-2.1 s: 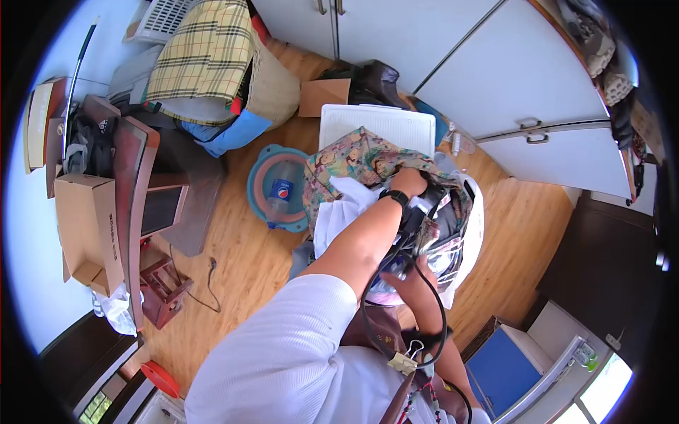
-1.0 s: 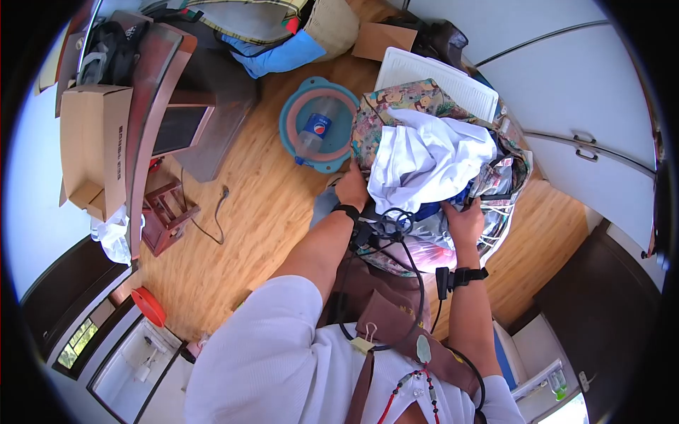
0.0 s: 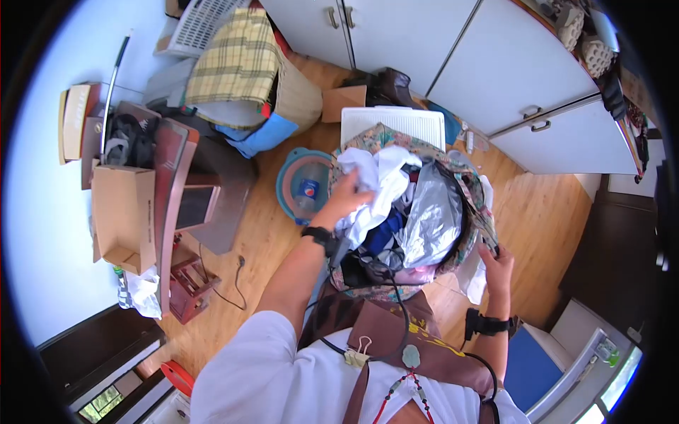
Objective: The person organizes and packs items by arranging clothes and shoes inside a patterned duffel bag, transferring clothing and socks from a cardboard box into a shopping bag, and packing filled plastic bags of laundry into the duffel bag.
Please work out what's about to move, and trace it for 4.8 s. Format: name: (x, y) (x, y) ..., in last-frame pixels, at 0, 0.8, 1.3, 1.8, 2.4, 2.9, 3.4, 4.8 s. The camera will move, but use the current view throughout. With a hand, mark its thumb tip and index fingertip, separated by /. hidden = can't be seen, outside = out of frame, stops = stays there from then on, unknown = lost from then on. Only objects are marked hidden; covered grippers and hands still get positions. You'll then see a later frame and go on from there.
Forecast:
floral patterned duffel bag: (408, 210) (405, 202) (390, 213) (405, 242) (398, 227) (402, 221) (405, 228) (396, 203)
white garment: (373, 185) (359, 196) (358, 235) (358, 235) (358, 235) (358, 235) (358, 235) (385, 154)
white shopping bag with red logo: (475, 260) (484, 247) (483, 240) (500, 256) (480, 244) (463, 267) (481, 259) (466, 244)
left hand: (370, 195)/(361, 173) (375, 209)/(377, 202) (320, 272)/(319, 269) (318, 271)/(320, 270) (332, 234)/(337, 231) (336, 251)/(337, 251) (312, 232)/(307, 216) (377, 169)/(363, 171)
right hand: (481, 245)/(482, 245) (497, 253)/(494, 264) (483, 257)/(486, 263) (531, 239)/(528, 238) (467, 260)/(464, 263) (491, 248)/(484, 255) (514, 246)/(515, 241) (436, 260)/(439, 268)

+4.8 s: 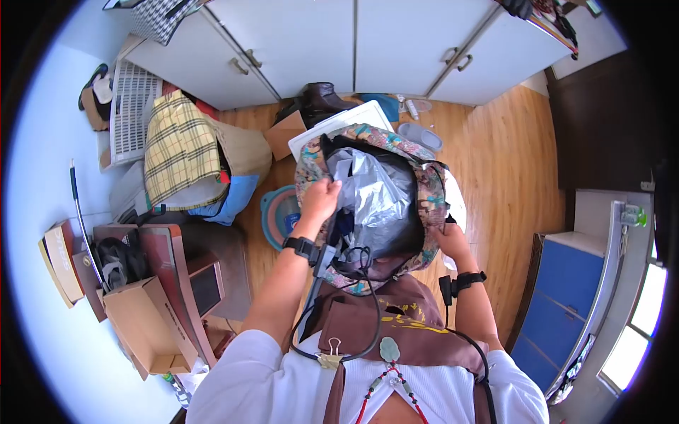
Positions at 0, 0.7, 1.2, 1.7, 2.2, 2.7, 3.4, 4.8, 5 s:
floral patterned duffel bag: (371, 201) (372, 197) (375, 193) (370, 199) (366, 193) (374, 194) (366, 198) hidden (353, 180)
white garment: (339, 170) (365, 168) (364, 168) (362, 167) (352, 180) (341, 193) stops
silver plastic bag of laundry: (377, 199) (403, 204) (399, 190) (403, 201) (385, 227) (382, 211) stops
white shopping bag with red logo: (454, 207) (454, 207) (454, 207) (454, 207) (454, 207) (454, 207) (488, 230) hidden (455, 273)
left hand: (340, 183)/(330, 190) (386, 201)/(378, 175) (385, 199)/(375, 173) (386, 201)/(377, 171) (372, 198)/(365, 183) (331, 252)/(305, 232) (300, 255)/(292, 242) unknown
right hand: (430, 231)/(437, 235) (441, 221)/(446, 226) (434, 213)/(453, 180) (439, 201)/(444, 200) (414, 224)/(415, 219) (405, 229)/(408, 220) (553, 221)/(549, 214) unknown

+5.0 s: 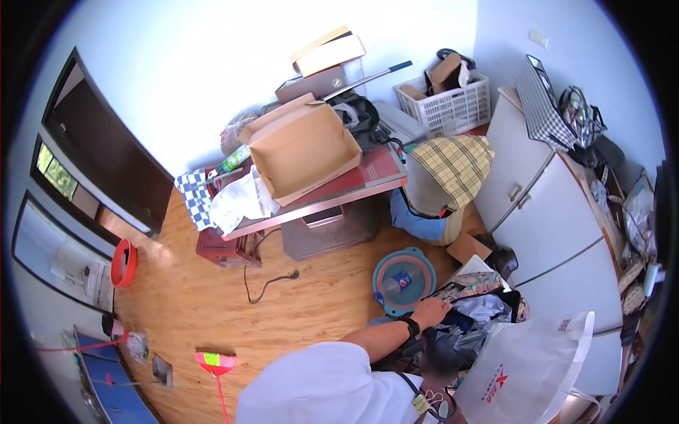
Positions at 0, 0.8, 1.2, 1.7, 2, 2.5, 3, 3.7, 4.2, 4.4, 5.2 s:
floral patterned duffel bag: (475, 313) (469, 326) stops
white shopping bag with red logo: (525, 371) (487, 324) (449, 152) (282, 136) stops
yellow plaid tote bag: (448, 172) (448, 172) (448, 172) (448, 172) (448, 172) (448, 172) (448, 172) (456, 162) (460, 108) (438, 81) (485, 199)
left hand: (451, 306)/(441, 310) (487, 279)/(508, 252) (386, 106)/(373, 105) (242, 147)/(225, 147) (276, 146)/(258, 137) (456, 146)/(453, 131) (539, 152)/(530, 143) (450, 159)/(448, 165) (432, 45)/(430, 47) (406, 30)/(405, 36) (520, 244)/(520, 249)

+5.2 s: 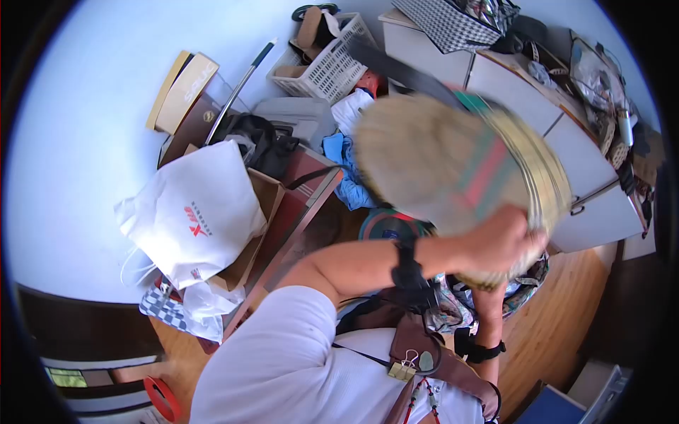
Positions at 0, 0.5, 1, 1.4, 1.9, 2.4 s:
yellow plaid tote bag: (462, 175) (529, 184) (220, 65) (218, 93) (253, 102) (352, 103)
left hand: (542, 236)/(538, 232) (475, 195)/(485, 178) (146, 95)/(152, 98) (164, 128)/(152, 126) (190, 115)/(178, 128) (247, 114)/(225, 111)
right hand: (470, 273)/(499, 247) (499, 253)/(535, 236) (370, 157)/(381, 143) (412, 203)/(413, 202) (422, 223)/(423, 225) (396, 184)/(402, 190)

